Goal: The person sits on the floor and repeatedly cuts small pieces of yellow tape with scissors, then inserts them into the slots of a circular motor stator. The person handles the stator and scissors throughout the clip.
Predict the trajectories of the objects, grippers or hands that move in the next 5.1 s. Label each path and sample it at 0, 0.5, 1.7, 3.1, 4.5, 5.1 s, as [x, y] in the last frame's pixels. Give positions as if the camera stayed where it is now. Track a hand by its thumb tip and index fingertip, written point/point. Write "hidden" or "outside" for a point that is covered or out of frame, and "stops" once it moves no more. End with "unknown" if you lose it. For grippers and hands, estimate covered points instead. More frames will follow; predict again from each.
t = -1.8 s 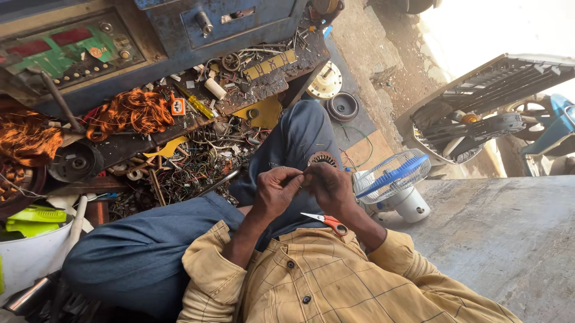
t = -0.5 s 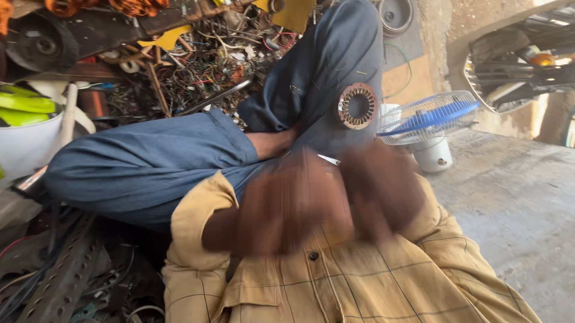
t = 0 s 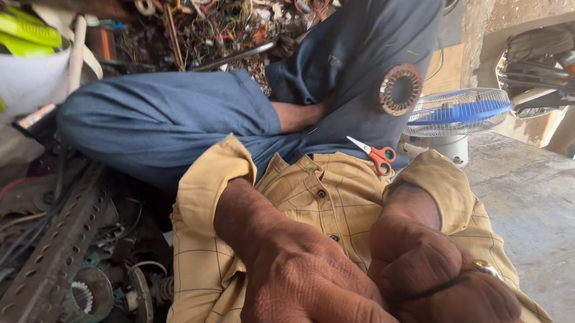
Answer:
left hand: [373, 287]/[385, 315] [376, 319]/outside [359, 85]/[364, 82] [349, 90]/[348, 86] [351, 249]/[360, 246] outside
right hand: outside/[421, 305] outside/[409, 318] [364, 94]/[370, 85] [363, 90]/[359, 85] [414, 280]/[401, 253] outside

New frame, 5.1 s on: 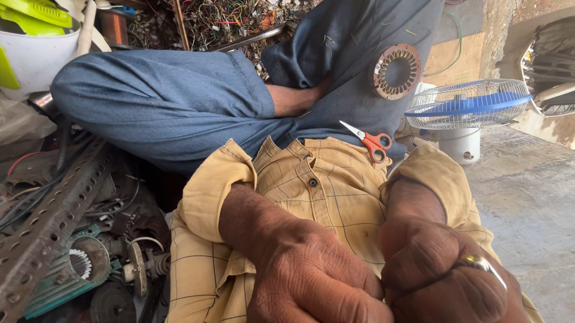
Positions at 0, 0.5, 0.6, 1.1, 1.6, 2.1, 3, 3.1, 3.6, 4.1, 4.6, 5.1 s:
circular slotted motor stator: [397, 72] [397, 72] [397, 72] [397, 72] [397, 72] [397, 72] [386, 73] [393, 69] [392, 83] [388, 79] [392, 76] [393, 74]
small yellow tape piece: hidden hidden hidden [346, 138] [331, 114] [340, 119] [334, 94] [338, 93] [360, 82] hidden hidden hidden
left hand: [328, 316]/[343, 321] [332, 285]/[345, 293] [329, 275]/[347, 290] [333, 155]/[332, 149] [326, 114]/[325, 112] [332, 124]/[333, 118] [329, 95]/[330, 87] [331, 96]/[332, 87] [355, 82]/[355, 75] [362, 72]/[363, 66] [355, 72]/[364, 67] [359, 81]/[367, 67]
right hand: outside outside/[434, 319] outside/[428, 310] [353, 147]/[359, 144] [341, 115]/[344, 110] [343, 124]/[350, 115] [357, 96]/[402, 47] [373, 99]/[404, 48] [430, 95]/[383, 65] [423, 90]/[380, 73] [416, 88]/[382, 69] [409, 89]/[382, 76]

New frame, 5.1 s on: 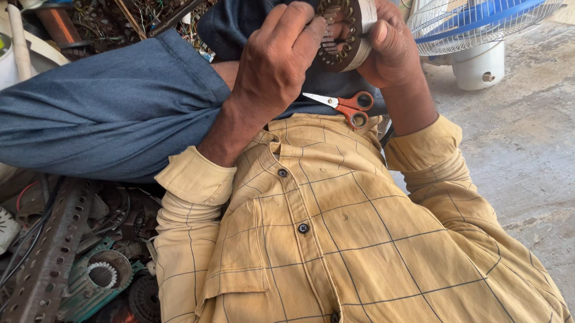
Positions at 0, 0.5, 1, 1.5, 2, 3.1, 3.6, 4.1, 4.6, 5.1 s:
circular slotted motor stator: [346, 30] [347, 30] [342, 32] [342, 34] [329, 21] [333, 16] [354, 26] [354, 30] [362, 30] [366, 25]
orange-handled scissors: [345, 106] [345, 106] [345, 106] [345, 106] [345, 106] [345, 106] [345, 106] [345, 106] [342, 116] [274, 4]
left hand: [312, 41]/[318, 19] [304, 30]/[307, 12] [314, 31]/[309, 19] [315, 31]/[307, 28] [325, 64]/[313, 24] [325, 61]/[321, 31] [308, 29]/[307, 23] [314, 22]/[308, 22] [308, 112]/[307, 112] [317, 17]/[309, 7]
right hand: [383, 35]/[345, 20] [388, 31]/[350, 11] [384, 31]/[345, 19] [389, 30]/[345, 13] [365, 7]/outside [328, 17]/outside [346, 26]/outside [344, 24]/outside [355, 21]/outside [356, 19]/outside

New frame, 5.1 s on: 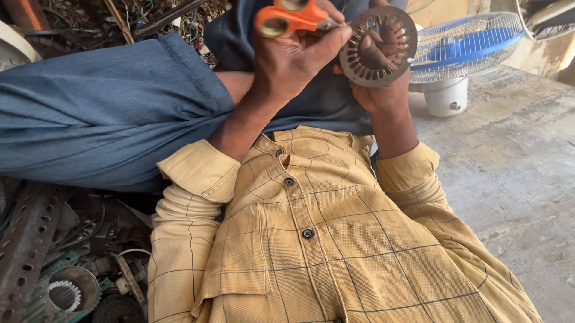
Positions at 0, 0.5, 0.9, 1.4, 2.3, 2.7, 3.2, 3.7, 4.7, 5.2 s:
circular slotted motor stator: [378, 47] [367, 53] [372, 49] [372, 41] [341, 67] [344, 64] [330, 74] [388, 62] [381, 68] [381, 68]
orange-handled scissors: [301, 16] [313, 14] [301, 15] [305, 50] [248, 51] [263, 50] [270, 57] [271, 61] [331, 142] [331, 142]
left hand: [341, 32]/[336, 23] [347, 28]/[342, 24] [339, 32]/[339, 27] [335, 44]/[327, 32] [292, 54]/[286, 38] [299, 52]/[292, 42] [306, 56]/[303, 49] [284, 97]/[281, 91] unknown
right hand: [368, 41]/outside [364, 43]/[373, 11] [365, 41]/[374, 4] [359, 37]/[370, 12] [331, 60]/[322, 27] [339, 55]/[335, 19] [328, 64]/[332, 30] [380, 49]/[391, 11] [351, 140]/[348, 126] [344, 157]/[337, 143]

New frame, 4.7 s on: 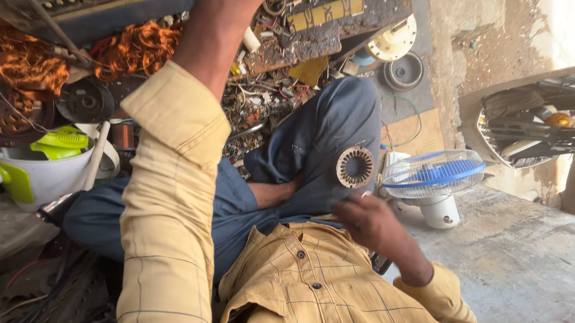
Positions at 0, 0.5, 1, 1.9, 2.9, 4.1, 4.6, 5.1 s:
orange-handled scissors: [325, 218] [325, 218] [325, 218] [302, 173] [295, 164] [289, 170] [289, 168] [293, 161]
yellow tape piece: hidden hidden hidden [285, 145] [280, 133] [284, 140] [284, 141] [275, 134]
right hand: [340, 216]/[335, 205] [337, 233]/[331, 222] [354, 231]/[335, 209] [303, 193]/[298, 164] [296, 184]/[291, 154] [294, 192]/[285, 157] [292, 189]/[285, 157] [288, 180]/[286, 144]

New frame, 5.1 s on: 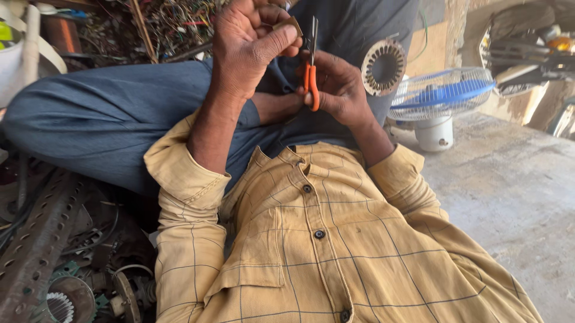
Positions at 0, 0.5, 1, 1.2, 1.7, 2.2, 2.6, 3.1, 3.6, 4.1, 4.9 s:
orange-handled scissors: [311, 68] [311, 71] [309, 73] [307, 73] [308, 72] [306, 73] [306, 72] [304, 75] [326, 121] [337, 149] [337, 149]
yellow tape piece: [288, 26] [291, 32] [295, 32] [295, 34] [298, 35] [297, 35] [296, 33] [305, 41] hidden hidden hidden
left hand: [291, 26]/[286, 12] [290, 23]/[289, 12] [295, 23]/[286, 7] [294, 25]/[288, 7] [297, 25]/[285, 2] [295, 25]/[282, 1] [296, 23]/[287, 11] [302, 33]/[290, 7] [322, 52]/[315, 34] [315, 90]/[316, 81] [319, 97]/[319, 91]
right hand: [301, 94]/[300, 45] [306, 101]/[303, 56] [305, 105]/[299, 61] [304, 105]/[298, 61] [297, 99]/[292, 52] [302, 102]/[295, 58] [305, 103]/[299, 61] [304, 96]/[303, 60] [338, 113]/[333, 105] [324, 96]/[320, 91] [328, 96]/[322, 95]

